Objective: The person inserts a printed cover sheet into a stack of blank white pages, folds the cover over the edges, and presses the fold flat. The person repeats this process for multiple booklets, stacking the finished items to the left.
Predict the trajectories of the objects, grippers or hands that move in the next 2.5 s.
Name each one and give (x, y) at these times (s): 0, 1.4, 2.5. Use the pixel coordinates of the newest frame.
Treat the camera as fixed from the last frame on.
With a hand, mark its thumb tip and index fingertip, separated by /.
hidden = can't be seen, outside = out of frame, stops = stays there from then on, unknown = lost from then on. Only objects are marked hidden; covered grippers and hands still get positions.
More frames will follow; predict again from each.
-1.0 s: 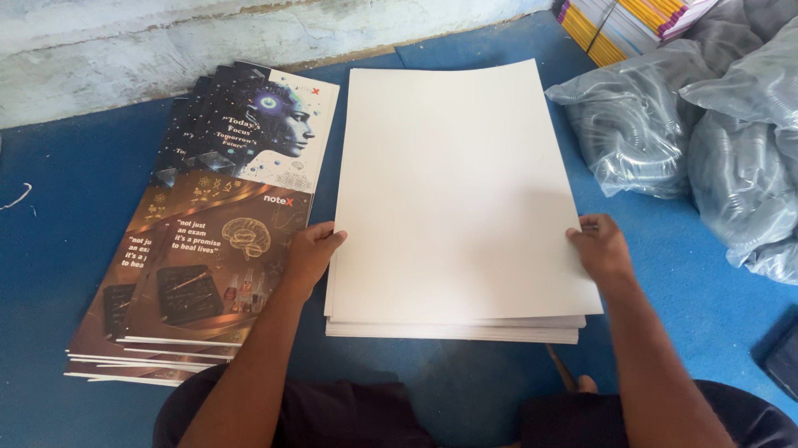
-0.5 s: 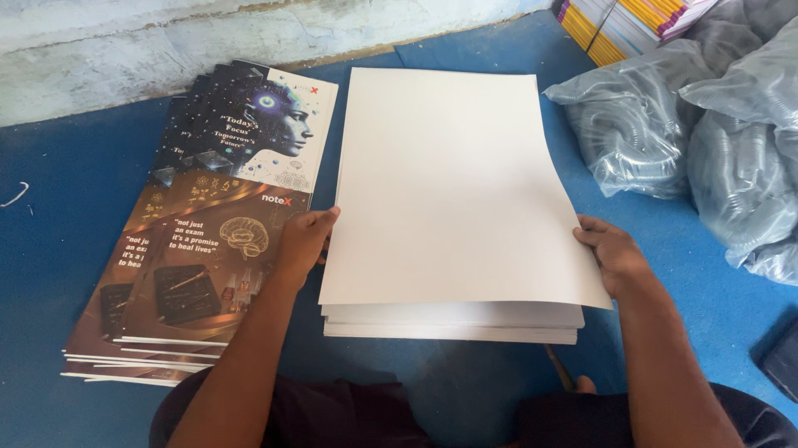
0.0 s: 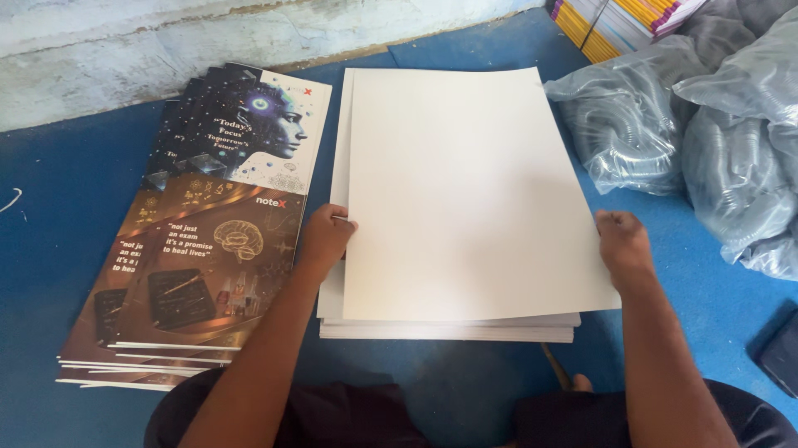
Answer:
printed cover sheet with white pages: (466, 195) (469, 189) (461, 178)
left hand: (356, 224)/(349, 216) (394, 223)/(389, 203) (421, 195)/(413, 203)
right hand: (599, 215)/(597, 219) (463, 208)/(484, 182) (438, 209)/(437, 188)

